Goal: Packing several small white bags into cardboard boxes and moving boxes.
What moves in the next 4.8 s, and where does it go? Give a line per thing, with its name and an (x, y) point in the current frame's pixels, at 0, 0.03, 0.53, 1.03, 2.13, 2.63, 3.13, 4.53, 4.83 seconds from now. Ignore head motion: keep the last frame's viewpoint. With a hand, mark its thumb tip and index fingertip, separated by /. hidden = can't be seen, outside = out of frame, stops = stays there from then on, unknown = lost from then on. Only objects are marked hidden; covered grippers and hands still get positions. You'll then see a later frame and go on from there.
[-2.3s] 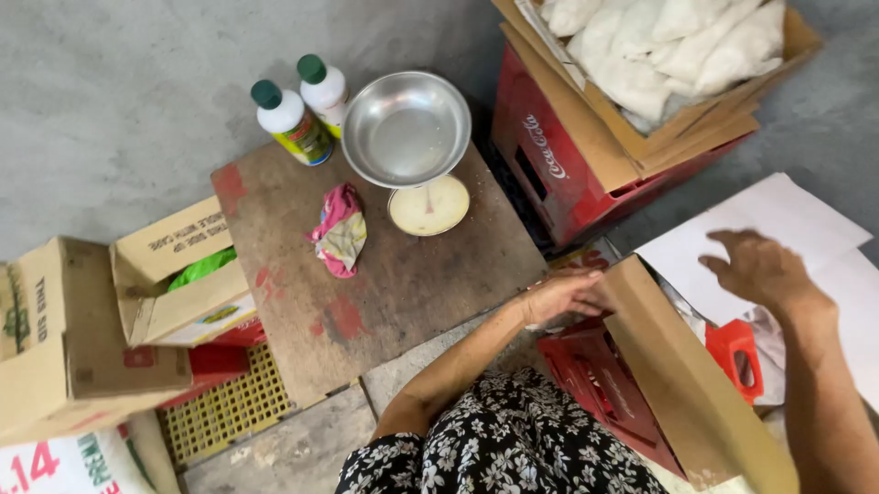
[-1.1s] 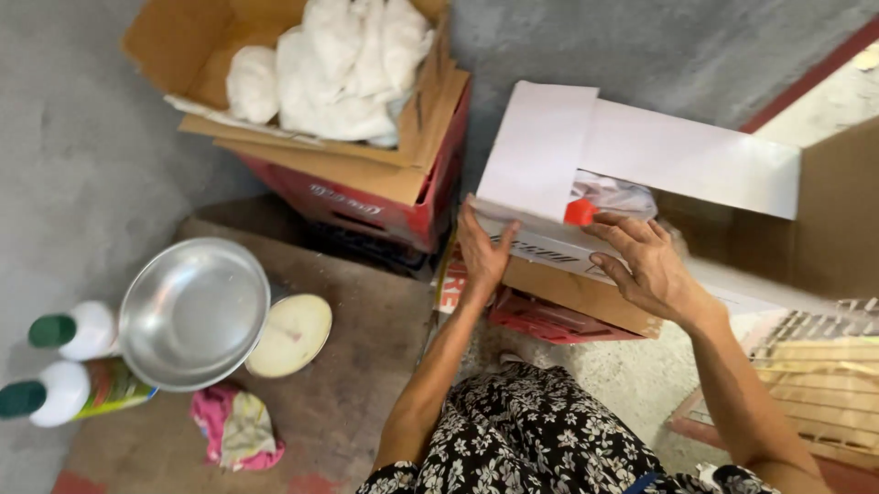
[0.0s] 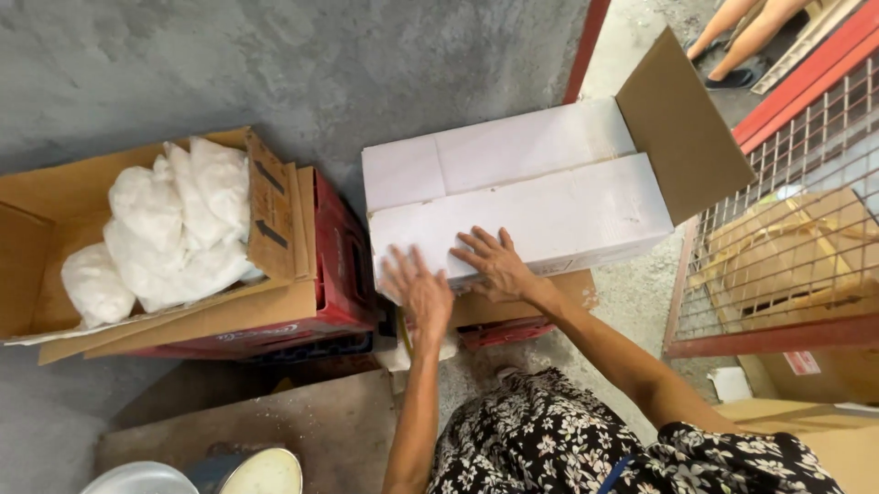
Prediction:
white cardboard box: (522, 199) (519, 196) (554, 183) (550, 191) (504, 193) stops
weighing scale with steel bowl: (213, 476) (213, 476) (213, 476) (213, 476) (213, 476) (213, 476) outside (338, 299) (446, 173)
left hand: (445, 267)/(418, 244) (456, 267)/(431, 243) (470, 271)/(479, 230) (489, 285)/(481, 243) (287, 464)/(274, 425) (300, 488)/(314, 435) outside (329, 353)/(334, 328) (409, 233)/(414, 223)
right hand: (466, 287)/(451, 247) (469, 284)/(454, 246) (727, 182)/(740, 165) (639, 215)/(640, 213) (314, 401)/(312, 398) outside/(295, 480) (267, 475)/(252, 435) (414, 289)/(407, 272) (498, 197)/(495, 175)

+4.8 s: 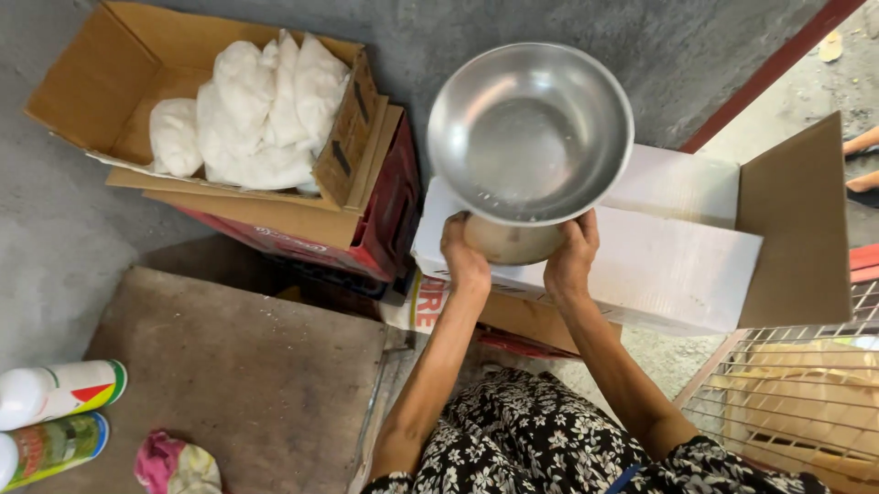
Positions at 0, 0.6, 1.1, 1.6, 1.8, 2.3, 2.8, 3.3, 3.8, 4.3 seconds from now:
weighing scale with steel bowl: (523, 176) (575, 142) (593, 143) (570, 172) stops
pink and cream rag: (177, 465) (177, 465) (177, 465) (177, 465) (177, 465) outside (247, 468) (182, 328) (184, 317) (199, 401)
left hand: (457, 218)/(464, 211) (509, 173)/(517, 166) (509, 192)/(513, 185) (396, 275)/(403, 280) (330, 366)/(290, 366) outside outside (195, 458)/(157, 479) (203, 458)/(172, 475) (174, 478)/(149, 486)
right hand: (560, 217)/(564, 195) (605, 179)/(608, 176) (568, 251)/(574, 237) (430, 286)/(422, 282) (361, 356)/(370, 356) outside (237, 489)/(204, 492) (137, 344)/(126, 319) (127, 337)/(102, 316) (178, 419)/(137, 436)

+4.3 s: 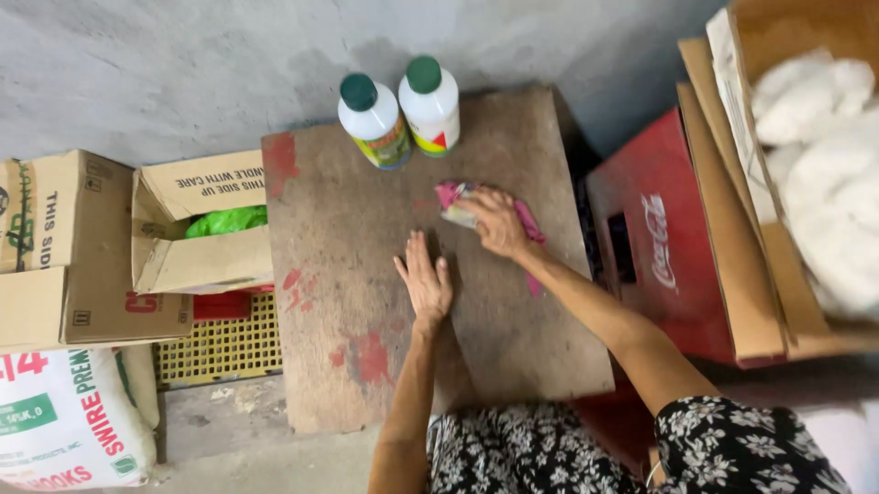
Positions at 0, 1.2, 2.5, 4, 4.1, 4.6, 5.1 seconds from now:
pink and cream rag: (481, 213) (518, 345) (526, 314) (402, 302) (406, 298) (294, 225) (405, 277)
left hand: (442, 257)/(419, 232) (403, 374)/(380, 341) (471, 406)/(453, 375) (420, 356)/(424, 325) (414, 342)/(426, 319) (315, 243)/(307, 213) (437, 312)/(441, 285)
right hand: (480, 222)/(458, 199) (541, 387)/(537, 362) (549, 348)/(558, 333) (435, 320)/(446, 290) (440, 321)/(452, 292) (440, 322)/(448, 298) (450, 332)/(459, 304)

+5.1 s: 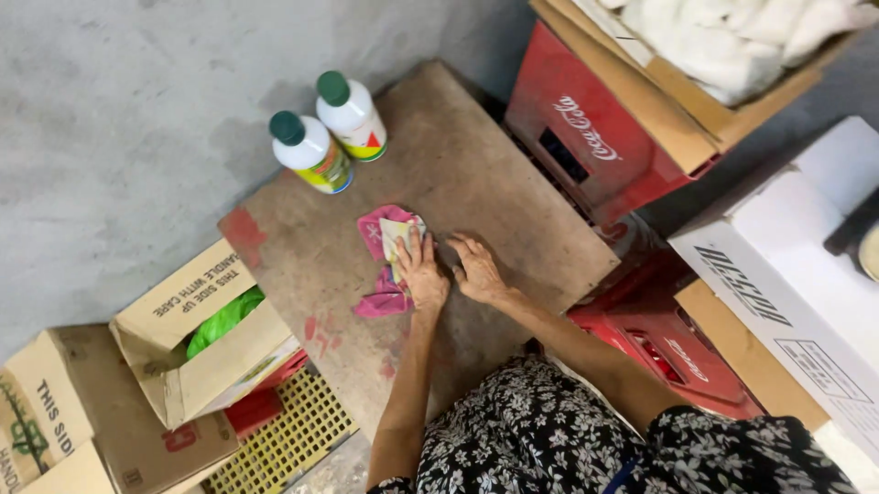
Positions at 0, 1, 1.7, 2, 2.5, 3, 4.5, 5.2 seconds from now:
pink and cream rag: (394, 251) (502, 222) (431, 144) (434, 157) (434, 157) (434, 157) hidden hidden
left hand: (436, 259)/(426, 233) (490, 195)/(490, 183) (417, 122)/(380, 121) (497, 139)/(481, 130) (656, 142)/(631, 113) (488, 288)/(479, 277) outside outside
right hand: (456, 268)/(449, 239) (522, 200)/(503, 196) (540, 196)/(534, 177) (754, 113)/(761, 97) (734, 144)/(763, 121) (487, 255)/(475, 239) outside/(324, 493) outside

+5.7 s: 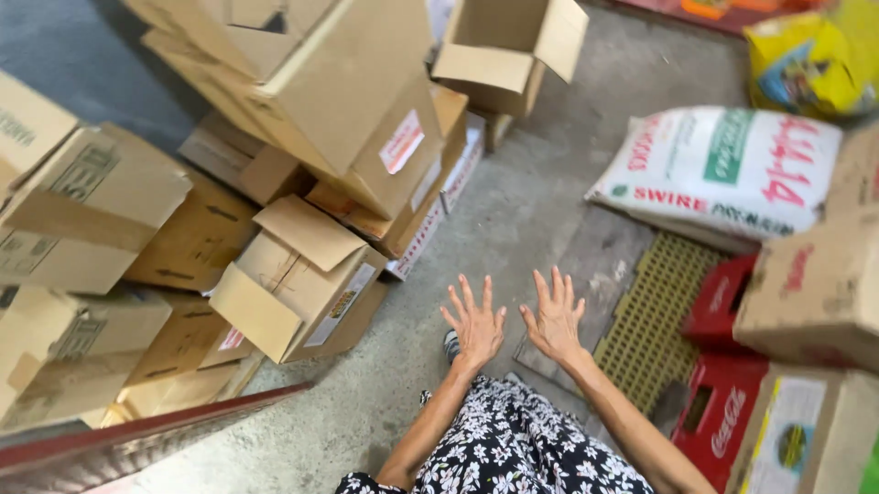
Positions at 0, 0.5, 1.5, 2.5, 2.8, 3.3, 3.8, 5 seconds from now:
brown carton with green tape and hazard symbols: (240, 27) (240, 27) (237, 22) (114, 40) (227, 25) (601, 118) outside outside
left hand: (503, 306)/(484, 274) (432, 264)/(402, 240) (268, 123)/(220, 105) (292, 185)/(268, 168) (336, 198)/(316, 177) (463, 202)/(424, 134) (647, 357)/(667, 290) outside
right hand: (519, 307)/(534, 270) (463, 256)/(472, 220) outside outside outside (812, 203)/(813, 178) outside outside

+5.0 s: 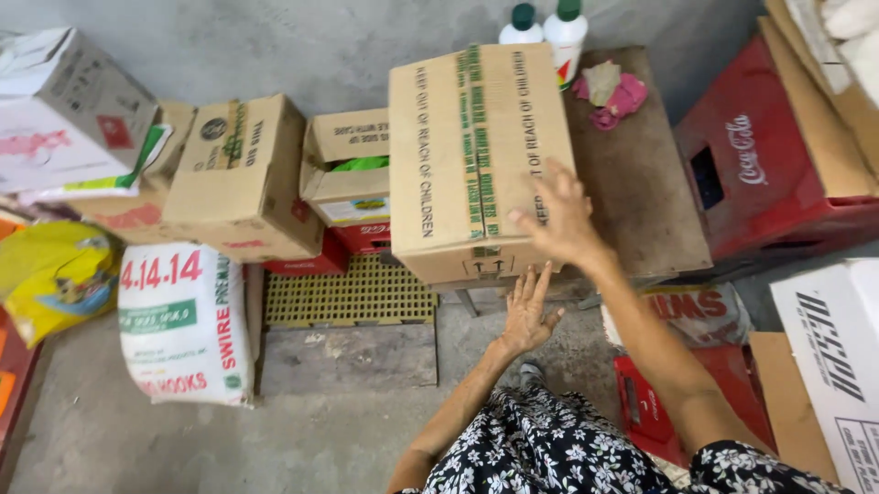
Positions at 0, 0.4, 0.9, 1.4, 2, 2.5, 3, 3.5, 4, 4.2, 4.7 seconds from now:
brown carton with green tape and hazard symbols: (481, 165) (468, 160) (467, 159) (458, 171) (457, 172) (467, 169) (464, 172) (468, 171) (478, 194) (479, 190) (486, 184)
left hand: (562, 312)/(548, 263) (481, 299)/(481, 281) (411, 273)/(376, 271) (388, 256)/(375, 239) (340, 278)/(349, 271) (360, 268)/(374, 275) (336, 254)/(288, 274) (357, 238)/(342, 232) (411, 252)/(364, 236) (405, 254)/(375, 232) (433, 235)/(411, 202)
right hand: (513, 216)/(525, 175) (482, 255)/(472, 203) (470, 247)/(455, 210) (474, 265)/(464, 217) (616, 173)/(600, 149) (584, 192)/(604, 202) (515, 180)/(528, 149) (559, 247)/(554, 220) (524, 306)/(504, 247) (520, 292)/(515, 256) (518, 286)/(510, 261)

